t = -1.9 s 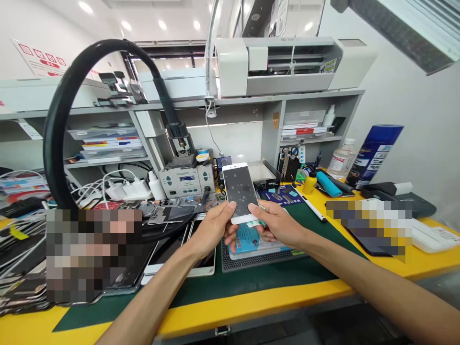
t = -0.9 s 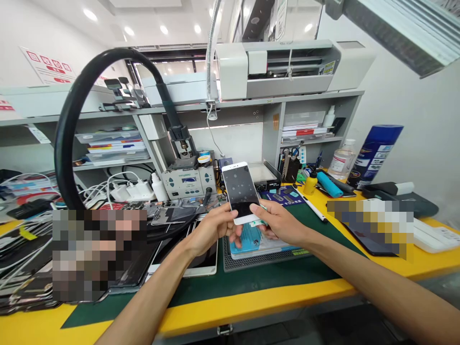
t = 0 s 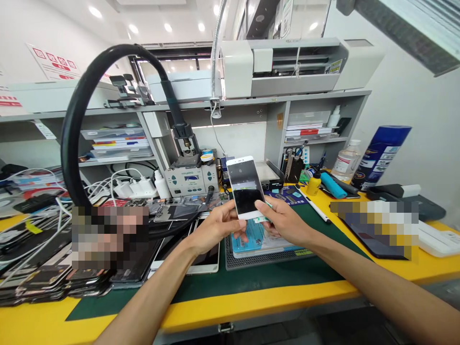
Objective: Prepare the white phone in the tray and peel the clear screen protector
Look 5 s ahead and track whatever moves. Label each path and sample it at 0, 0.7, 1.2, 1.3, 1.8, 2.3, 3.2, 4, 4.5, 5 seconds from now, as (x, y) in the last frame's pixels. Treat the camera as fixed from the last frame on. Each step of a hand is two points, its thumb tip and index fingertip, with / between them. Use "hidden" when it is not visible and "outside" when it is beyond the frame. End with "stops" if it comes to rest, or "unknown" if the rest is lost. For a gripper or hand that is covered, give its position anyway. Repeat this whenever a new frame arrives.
white smartphone: (247, 188) (248, 183) (249, 186) (249, 186) (249, 186) (245, 190) (236, 196) (240, 212) (245, 223) (245, 223)
clear screen protector film: (247, 188) (248, 183) (249, 186) (249, 186) (249, 186) (245, 190) (236, 196) (242, 210) (247, 220) (246, 220)
small green and white wipe: (260, 219) (260, 219) (262, 219) (262, 219) (262, 219) (260, 223) (258, 232) hidden hidden hidden
left hand: (249, 224)/(251, 212) (247, 215)/(248, 214) (239, 207)/(244, 217) (239, 206)/(244, 217) (239, 206)/(245, 217) (244, 213)/(246, 210) (244, 203)/(247, 205) (228, 192)/(254, 204) (234, 195)/(261, 217) (234, 195)/(261, 214)
right hand: (255, 202)/(261, 211) (255, 204)/(254, 212) (258, 201)/(260, 212) (258, 200)/(261, 212) (259, 200)/(260, 212) (254, 205)/(256, 216) (246, 213)/(253, 232) (272, 181)/(267, 180) (271, 195)/(263, 184) (274, 195)/(267, 184)

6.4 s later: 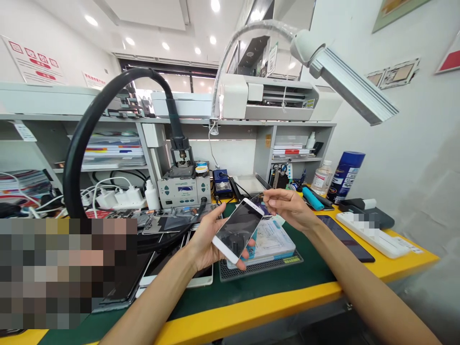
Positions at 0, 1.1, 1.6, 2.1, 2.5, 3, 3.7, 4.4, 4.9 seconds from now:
white smartphone: (238, 230) (241, 237) (246, 234) (238, 241) (247, 229) (248, 230) (248, 231) (246, 234) (249, 240)
clear screen protector film: (246, 223) (275, 220) (275, 213) (191, 215) (130, 237) hidden hidden hidden hidden
small green and white wipe: hidden hidden hidden hidden hidden hidden (277, 219) (274, 193) (266, 201)
left hand: (227, 204)/(252, 221) (237, 213)/(241, 229) (237, 216)/(234, 231) (233, 224)/(237, 227) (235, 224)/(235, 227) unknown
right hand: (271, 204)/(265, 194) (283, 194)/(283, 190) (274, 189)/(275, 186) (198, 200)/(193, 204) (151, 238)/(147, 242) (217, 186)/(212, 182) (279, 218)/(282, 218) (279, 196)/(271, 187) (272, 203)/(263, 198)

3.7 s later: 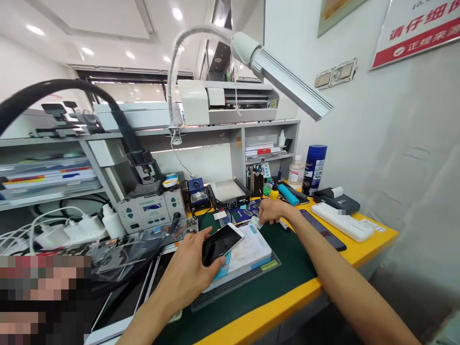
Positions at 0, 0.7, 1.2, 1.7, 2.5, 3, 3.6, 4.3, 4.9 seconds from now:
white smartphone: (221, 244) (219, 248) (222, 255) (224, 258) (227, 247) (227, 247) (224, 249) (209, 257) (208, 260)
small green and white wipe: (257, 222) (249, 197) (238, 208) (238, 212) (246, 234) (243, 234) (234, 232) (206, 243) (198, 246)
left hand: (222, 255)/(210, 229) (226, 253)/(210, 234) (202, 238)/(216, 225) (203, 257)/(235, 235) (208, 262)/(204, 235) (204, 265)/(203, 236) (203, 271)/(201, 235) (200, 280)/(198, 237) (201, 280)/(194, 235)
right hand: (257, 221)/(261, 220) (253, 199)/(245, 191) (243, 209)/(235, 205) (241, 208)/(241, 210) (247, 230)/(248, 231) (245, 234)/(247, 233) (234, 230)/(238, 235) (207, 239)/(212, 246) (197, 243)/(202, 251)

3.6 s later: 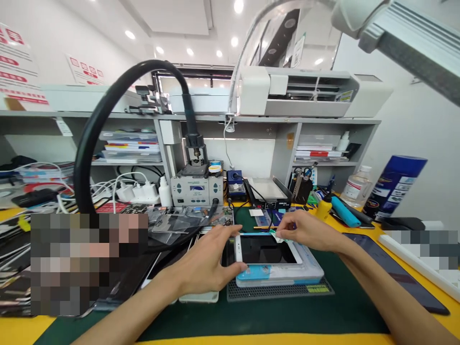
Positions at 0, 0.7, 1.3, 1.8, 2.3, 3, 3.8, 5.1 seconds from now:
white smartphone: (267, 250) (252, 253) (250, 256) (251, 256) (250, 256) (254, 254) (265, 251) (265, 254)
small green and white wipe: (276, 235) (246, 237) (238, 237) (235, 243) (236, 263) (259, 263) (287, 239) (271, 238)
left hand: (245, 265)/(242, 227) (243, 273)/(240, 228) (245, 275)/(235, 224) (246, 272)/(236, 222) (242, 272)/(240, 229) (242, 270)/(241, 231) stops
right hand: (277, 233)/(280, 240) (248, 233)/(250, 241) (238, 233)/(241, 243) (238, 239)/(239, 248) (242, 260)/(242, 271) (264, 263)/(270, 269) (294, 243)/(295, 240) (271, 235)/(276, 239)

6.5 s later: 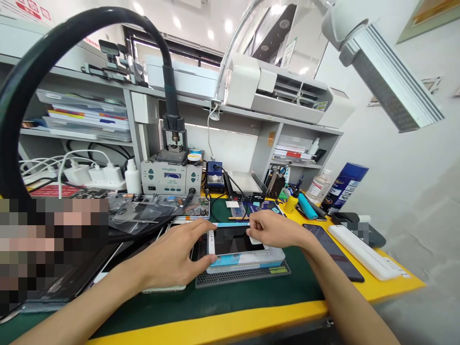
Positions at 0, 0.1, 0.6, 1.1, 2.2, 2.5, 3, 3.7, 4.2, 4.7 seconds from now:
white smartphone: (237, 241) (237, 240) (221, 241) (237, 239) (228, 247) (212, 247) (212, 247) (234, 240) stops
small green and white wipe: (254, 238) (250, 236) (251, 236) (253, 236) (216, 234) (207, 237) (207, 238) (241, 231) (254, 227) (259, 240)
right hand: (251, 232)/(259, 235) (248, 232)/(257, 236) (224, 244)/(230, 249) (257, 234)/(265, 235) (220, 248)/(216, 244) (216, 257)/(207, 245) (216, 254)/(205, 243) (245, 233)/(249, 244) (264, 227)/(261, 235) (270, 240)/(262, 242)

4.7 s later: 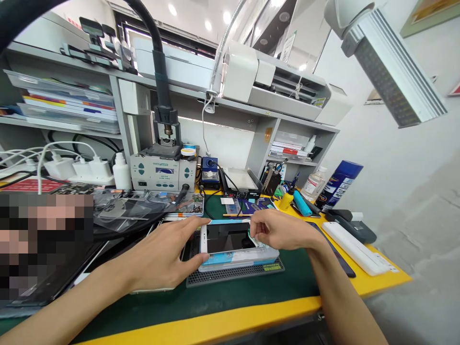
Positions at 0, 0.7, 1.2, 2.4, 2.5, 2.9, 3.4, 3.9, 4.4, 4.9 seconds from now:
white smartphone: (231, 237) (218, 238) (211, 235) (231, 237) (231, 237) (231, 237) (222, 238) (230, 238) stops
small green and white wipe: (253, 238) (224, 247) (206, 255) (250, 227) (247, 224) (244, 227) (227, 242) (242, 233) (249, 224) (233, 226)
right hand: (264, 238)/(256, 240) (230, 243)/(221, 246) (211, 252)/(202, 254) (261, 226)/(251, 229) (258, 223)/(249, 227) (251, 227)/(245, 228) (232, 239)/(228, 244) (248, 234)/(247, 235) (253, 226)/(253, 227) (237, 227)/(235, 230)

